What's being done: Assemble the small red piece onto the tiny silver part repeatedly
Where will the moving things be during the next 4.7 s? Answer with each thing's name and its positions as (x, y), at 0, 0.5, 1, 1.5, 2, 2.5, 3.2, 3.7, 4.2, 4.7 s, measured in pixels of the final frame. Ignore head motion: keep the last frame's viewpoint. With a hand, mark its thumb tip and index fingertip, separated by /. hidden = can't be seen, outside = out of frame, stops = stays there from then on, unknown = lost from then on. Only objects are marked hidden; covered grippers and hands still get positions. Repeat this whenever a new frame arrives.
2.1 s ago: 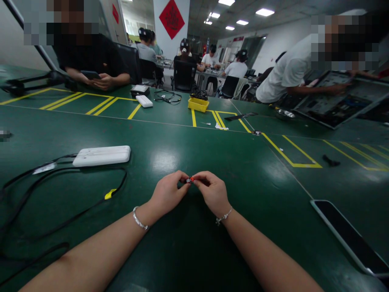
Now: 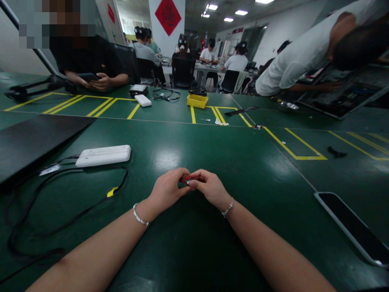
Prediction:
small red-orange plastic piece: (188, 178) (231, 168) (252, 164) (256, 165) (261, 168) (261, 168) (261, 168) (230, 172) (198, 176) (196, 176)
tiny silver part with red end: (188, 182) hidden hidden hidden (261, 167) (233, 172) (187, 181) (188, 176) (192, 180) (193, 180)
left hand: (189, 186)/(188, 178) (192, 186)/(192, 177) (189, 187)/(192, 179) (190, 189)/(193, 181) (189, 189)/(193, 183) (189, 189)/(193, 183) (190, 185)/(190, 181) (188, 179)/(188, 177) (192, 183)/(192, 180) (193, 182)/(196, 181)
right hand: (190, 183)/(190, 179) (189, 180)/(190, 179) (250, 164)/(251, 167) (253, 162)/(254, 159) (219, 171)/(218, 165) (259, 168)/(259, 168) (190, 179)/(190, 179) (250, 169)/(246, 169) (200, 181)/(195, 178) (200, 180)/(194, 177)

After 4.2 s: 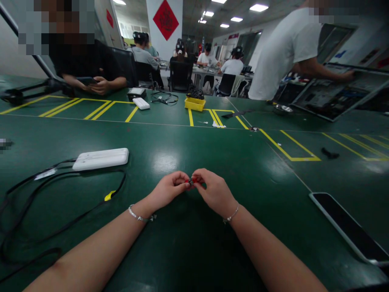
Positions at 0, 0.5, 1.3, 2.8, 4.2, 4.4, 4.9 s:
small red-orange plastic piece: (194, 178) (193, 179) (189, 180) (187, 180) (261, 174) stops
tiny silver part with red end: (189, 182) (190, 183) (188, 182) (185, 182) (257, 173) (257, 173) (254, 169)
left hand: (190, 185)/(190, 183) (190, 184)/(194, 183) (189, 184)/(192, 184) (188, 183)/(191, 180) (188, 189)/(193, 174) (188, 189)/(193, 177) (187, 187)/(191, 174)
right hand: (197, 183)/(192, 180) (197, 182)/(191, 179) (189, 185)/(184, 173) (188, 187)/(184, 176) (201, 183)/(197, 174) (214, 177)/(209, 170) (258, 170)/(257, 169)

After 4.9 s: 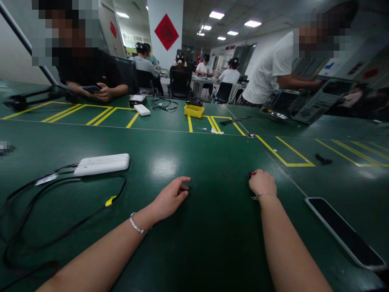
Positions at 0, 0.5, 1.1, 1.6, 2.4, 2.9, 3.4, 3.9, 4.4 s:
small red-orange plastic piece: (257, 180) (257, 180) (226, 173) (192, 181) (188, 183) stops
tiny silver part with red end: (251, 174) (229, 177) (184, 183) (185, 183) (184, 185) (184, 185) (184, 185) (185, 187) (186, 189)
left hand: (187, 192)/(190, 180) (188, 189)/(191, 186) (183, 184)/(186, 181) (187, 186)/(188, 184) (189, 187)/(190, 189) (188, 186)/(189, 186) (189, 187)/(190, 186) (188, 187)/(190, 186) (187, 190)/(190, 188)
right hand: (254, 176)/(254, 174) (188, 191)/(185, 186) (225, 177)/(223, 177) (194, 181)/(194, 177) (191, 185)/(191, 183) (193, 187)/(187, 179) (189, 190)/(185, 180) (190, 191)/(186, 182) (190, 191)/(188, 185)

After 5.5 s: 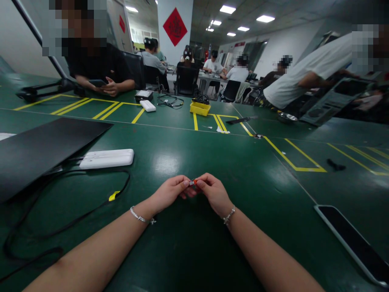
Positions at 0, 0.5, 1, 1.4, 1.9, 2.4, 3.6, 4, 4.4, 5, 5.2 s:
small red-orange plastic piece: (196, 182) (195, 191) (195, 188) (196, 188) (197, 185) (196, 188) (286, 189) stops
tiny silver part with red end: (191, 183) (191, 190) (192, 188) (192, 187) (193, 186) (194, 188) (277, 183) (277, 183) (248, 185) (195, 187) (193, 186)
left hand: (191, 182)/(192, 188) (192, 186)/(191, 192) (191, 190)/(192, 187) (190, 192)/(193, 183) (190, 191)/(194, 186) (191, 193)/(192, 189) (189, 192)/(193, 184) (189, 193)/(194, 183) (190, 192)/(195, 185) (192, 188)/(192, 192) (190, 185)/(191, 191)
right hand: (197, 183)/(197, 184) (195, 191)/(192, 187) (196, 188)/(196, 186) (197, 191)/(196, 187) (199, 185)/(196, 184) (197, 188)/(195, 184) (228, 174)/(224, 170) (249, 174)/(247, 166) (256, 176)/(254, 172) (197, 190)/(191, 180) (207, 182)/(206, 168)

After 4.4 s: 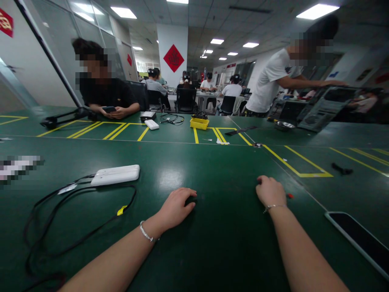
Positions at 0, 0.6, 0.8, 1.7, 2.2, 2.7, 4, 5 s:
small red-orange plastic piece: (290, 196) (290, 196) (290, 196) (204, 192) (200, 192) stops
tiny silver part with red end: (250, 193) (198, 198) (196, 196) (193, 193) stops
left hand: (193, 204)/(198, 197) (195, 199)/(196, 204) (193, 196)/(195, 203) (191, 194)/(193, 201) (192, 195)/(193, 201) (191, 196)/(193, 201) (194, 195)/(197, 203) (195, 194)/(197, 201)
right hand: (259, 185)/(256, 181) (200, 201)/(194, 191) (209, 192)/(207, 179) (207, 197)/(205, 191) (205, 198)/(200, 196) (203, 199)/(198, 189) (199, 195)/(201, 192) (201, 193)/(201, 192)

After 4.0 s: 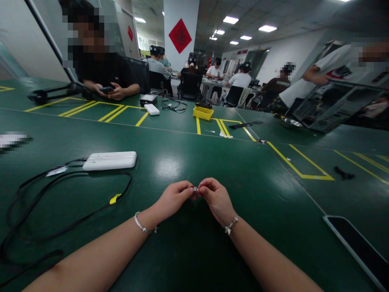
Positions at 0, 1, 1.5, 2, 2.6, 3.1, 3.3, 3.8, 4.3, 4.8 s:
small red-orange plastic piece: (200, 190) (199, 189) (200, 191) (199, 186) (217, 177) (250, 188) (263, 192) (294, 202) stops
tiny silver part with red end: (196, 190) (195, 188) (196, 191) (195, 187) (215, 177) (242, 184) (254, 187) (286, 195) (263, 186) (245, 179)
left hand: (194, 189)/(195, 197) (194, 188)/(196, 195) (195, 191)/(196, 198) (193, 186)/(194, 194) (194, 193)/(197, 193) (195, 197)/(198, 198) stops
right hand: (199, 190)/(201, 186) (202, 187)/(201, 186) (201, 191)/(202, 189) (200, 187)/(197, 182) (218, 177)/(217, 176) (280, 187)/(279, 189) (282, 189)/(281, 190) (215, 186)/(211, 176) (264, 181)/(261, 174) (245, 181)/(241, 178)

